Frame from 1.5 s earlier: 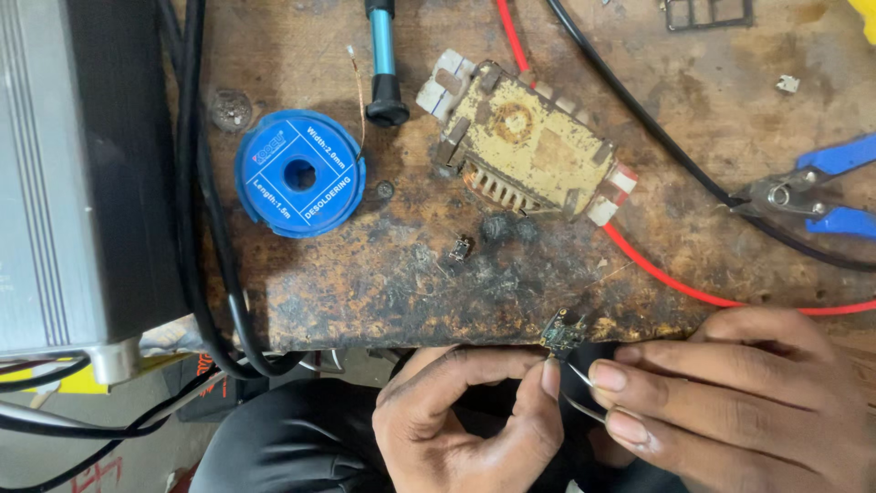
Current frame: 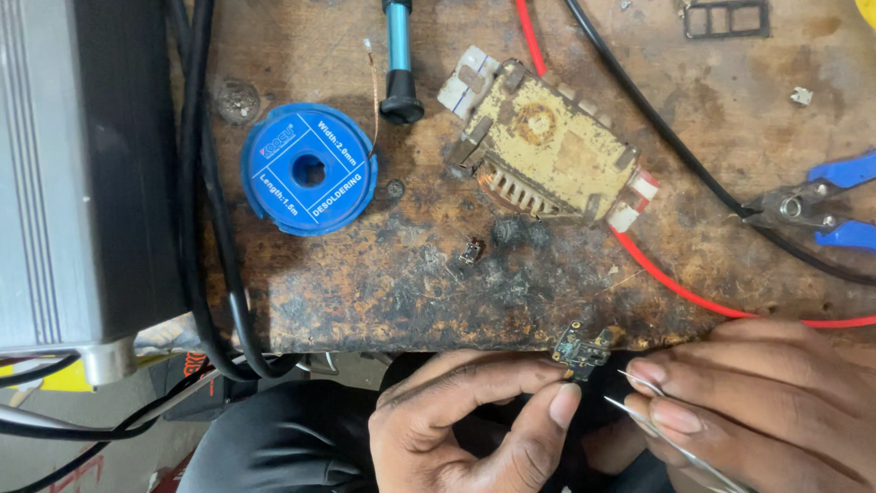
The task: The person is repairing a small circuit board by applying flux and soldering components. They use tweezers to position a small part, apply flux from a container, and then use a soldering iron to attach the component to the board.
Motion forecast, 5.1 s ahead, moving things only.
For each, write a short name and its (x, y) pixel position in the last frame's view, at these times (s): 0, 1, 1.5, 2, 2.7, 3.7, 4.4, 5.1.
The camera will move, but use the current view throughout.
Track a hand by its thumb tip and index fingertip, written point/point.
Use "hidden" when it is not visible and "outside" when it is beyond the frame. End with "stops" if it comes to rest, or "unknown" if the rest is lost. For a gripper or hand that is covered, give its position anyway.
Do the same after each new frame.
small green circuit board: (582, 352) (585, 365) (592, 366) (591, 373) (595, 382) (613, 405) (599, 386) (607, 380)
curved metal tweezers: (680, 446) (661, 454) (648, 428) (659, 451) (652, 438) (679, 469) (691, 456) (691, 463)
left hand: (567, 399)/(554, 370) (578, 400)/(555, 381) (580, 397)/(553, 379) (580, 393)/(555, 377) (586, 396)/(564, 383) (594, 429)/(573, 403) (588, 401)/(564, 386) (593, 415)/(567, 389)
right hand: (645, 434)/(658, 407) (642, 463)/(635, 399) (624, 466)/(616, 439) (666, 484)/(639, 471) (658, 484)/(648, 458) (647, 481)/(660, 481) (667, 485)/(693, 466) (650, 480)/(717, 475)

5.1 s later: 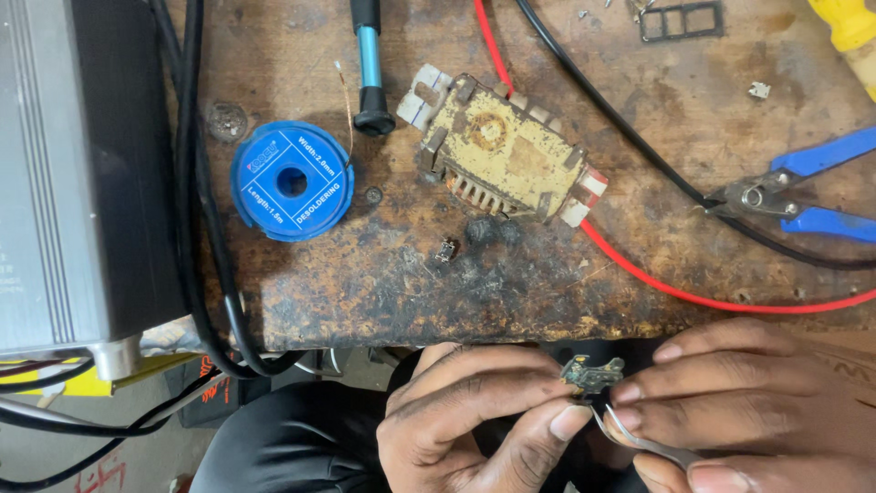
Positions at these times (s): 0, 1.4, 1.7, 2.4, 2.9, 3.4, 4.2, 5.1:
small green circuit board: (593, 374) (591, 380) (614, 378) (610, 369) (615, 380) (614, 384) (632, 402) (635, 384)
curved metal tweezers: (679, 455) (698, 463) (693, 451) (697, 452) (706, 468) (695, 459) (702, 456) (719, 457)
left hand: (580, 408)/(555, 383) (566, 397)/(551, 372) (581, 409)/(570, 374) (583, 410)/(567, 378) (595, 410)/(578, 385) (597, 411)/(577, 390) (607, 415)/(589, 395) (600, 428)/(586, 409)
right hand: (643, 473)/(697, 464) (682, 473)/(748, 466) (635, 446)/(743, 457) (639, 435)/(733, 449) (639, 444)/(722, 436) (636, 461)/(714, 463) (664, 477)/(730, 469) (679, 448)/(749, 452)

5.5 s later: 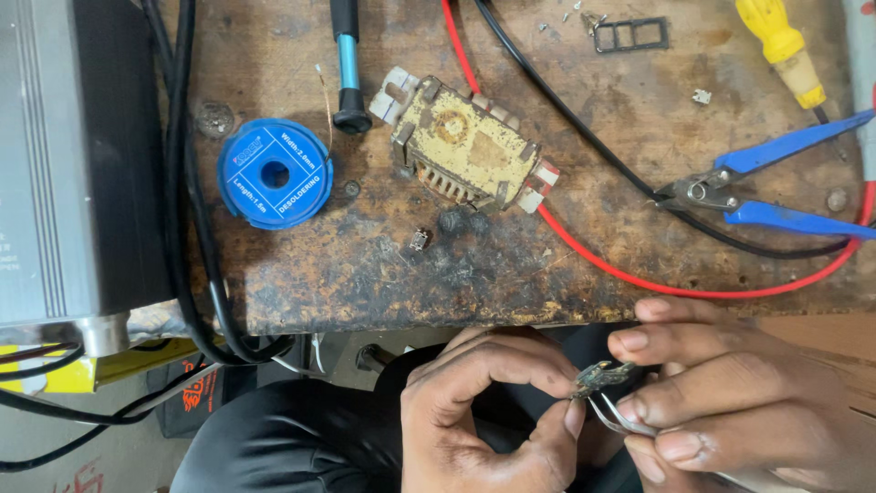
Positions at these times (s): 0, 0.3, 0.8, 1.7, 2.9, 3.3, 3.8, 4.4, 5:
small green circuit board: (602, 377) (598, 366) (594, 371) (574, 362) (551, 336) (551, 327) (556, 324) (554, 340) (549, 352)
curved metal tweezers: (664, 437) (671, 436) (663, 428) (659, 425) (580, 413) (581, 414) (562, 411) (550, 414) (562, 412)
left hand: (572, 415)/(557, 389) (577, 412)/(567, 366) (575, 402)/(556, 375) (564, 386)/(547, 364) (529, 389)/(515, 360) (527, 382)/(518, 351) (528, 376)/(520, 342) (523, 387)/(518, 348) (522, 392)/(515, 361)
right hand: (629, 438)/(684, 424) (628, 428)/(674, 416) (622, 412)/(665, 406) (617, 456)/(650, 423) (604, 428)/(629, 402) (598, 447)/(619, 404) (586, 415)/(611, 395) (581, 406)/(607, 394) (582, 434)/(591, 413)

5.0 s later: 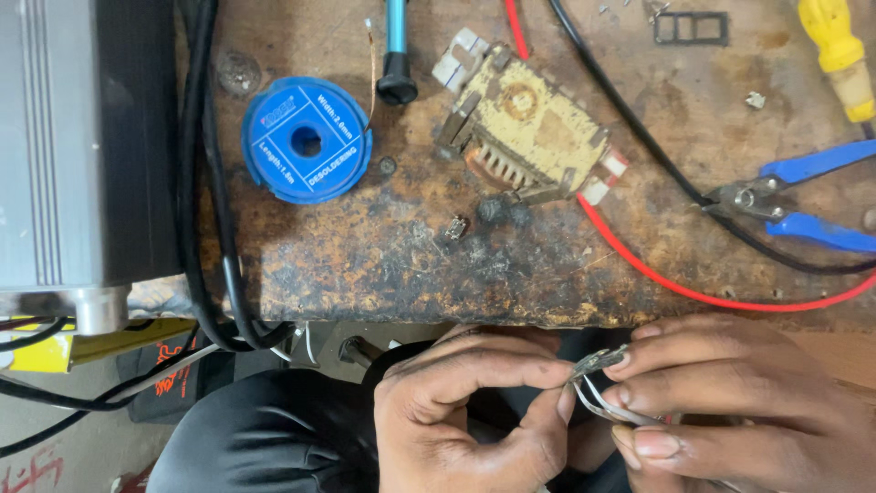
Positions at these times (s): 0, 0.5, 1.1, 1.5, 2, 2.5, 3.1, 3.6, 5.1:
small green circuit board: (597, 362) (576, 369) (593, 377) (532, 328) (429, 336) (493, 407) (444, 438) (437, 407) (616, 337)
curved metal tweezers: (650, 426) (666, 447) (741, 492) outside outside stops
small metal USB charging connector: (456, 227) (456, 227) (456, 227) (456, 227) (456, 227) (456, 227) (456, 227) hidden (658, 276)
left hand: (564, 402)/(561, 369) (556, 398)/(556, 371) (583, 390)/(574, 378) (537, 379)/(525, 354) (438, 397)/(440, 359) (492, 452)/(491, 417) (394, 443)/(391, 375) (390, 409)/(387, 351) (638, 368)/(606, 298)
right hand: (623, 449)/(645, 427) (634, 453)/(696, 460) outside outside outside outside/(537, 436) (546, 416)/(565, 360) (474, 350)/(484, 312) (721, 329)/(713, 288)

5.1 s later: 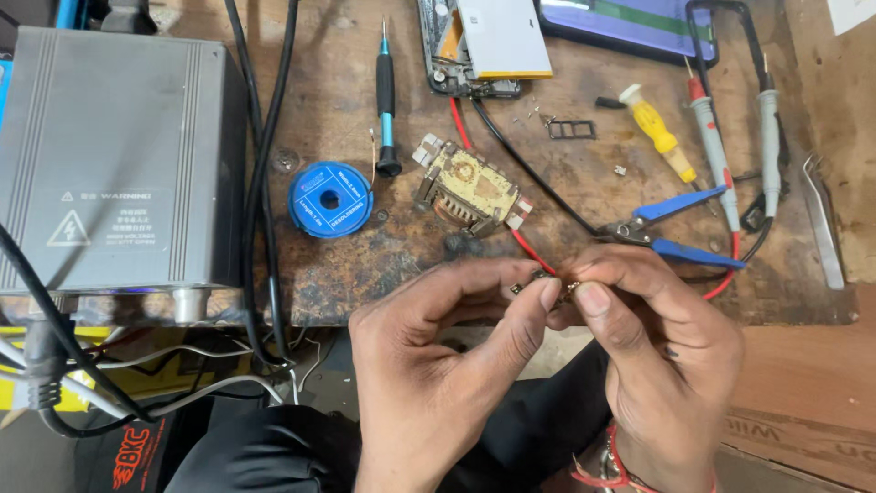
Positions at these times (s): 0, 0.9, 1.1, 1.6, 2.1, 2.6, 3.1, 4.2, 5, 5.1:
small green circuit board: (534, 283) (529, 279) (530, 281) (528, 282) (528, 279) (523, 278) (523, 281) (537, 310) (531, 315) (530, 316)
small metal USB charging connector: (572, 288) (563, 289) (564, 289) (567, 292) (567, 288) (565, 285) (565, 286) (575, 318) (566, 313) (564, 317)
left hand: (544, 293)/(528, 268) (542, 284)/(528, 271) (544, 287)/(527, 269) (540, 288)/(527, 270) (539, 287)/(527, 273) (533, 285)/(524, 267) (534, 286)/(521, 272) (538, 329)/(525, 293) (536, 326)/(528, 297) (533, 335)/(520, 301)
right hand: (597, 296)/(590, 274) (581, 299)/(579, 271) (585, 299)/(581, 273) (588, 294)/(578, 274) (585, 292)/(571, 272) (582, 291)/(572, 269) (576, 293)/(571, 270) (587, 315)/(581, 305) (570, 308)/(577, 297) (567, 311)/(574, 301)

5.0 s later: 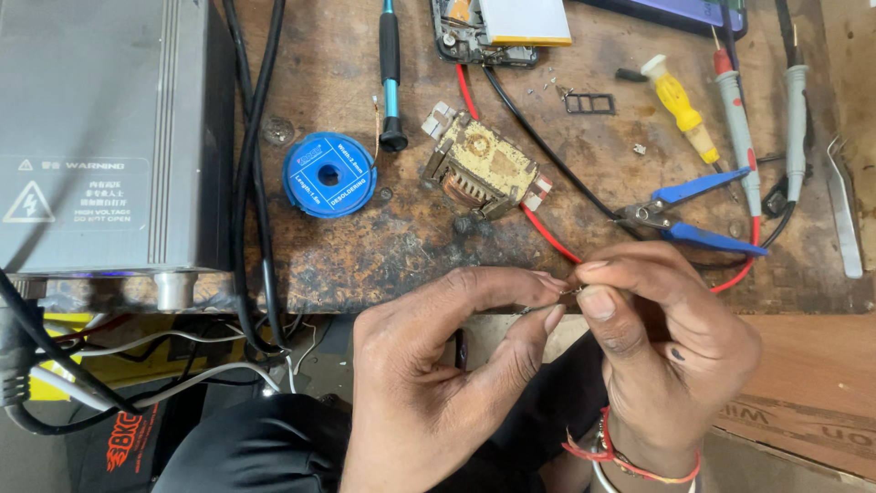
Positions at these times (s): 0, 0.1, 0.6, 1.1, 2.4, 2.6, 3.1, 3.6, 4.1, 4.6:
small green circuit board: (547, 304) (545, 304) (538, 321) (542, 327) (537, 346) (536, 344) (545, 338) (554, 327) (544, 331) (542, 334)
small metal USB charging connector: (576, 290) (574, 295) (572, 318) (573, 325) (585, 342) (588, 339) (591, 332) (578, 326) (586, 326) (586, 334)
left hand: (553, 316)/(544, 283) (548, 326)/(533, 286) (561, 329)/(548, 295) (558, 338)/(553, 304) (554, 357)/(555, 319) (554, 362)/(555, 319) (560, 352)/(557, 312) (576, 348)/(570, 299) (577, 345)/(569, 310) (574, 347)/(566, 317)
right hand: (588, 290)/(595, 277) (584, 294)/(591, 281) (579, 313)/(594, 285) (587, 332)/(592, 298) (581, 338)/(591, 313) (581, 338)/(592, 313) (591, 336)/(595, 301) (596, 333)/(603, 306) (603, 337)/(604, 313) (599, 338)/(603, 314)

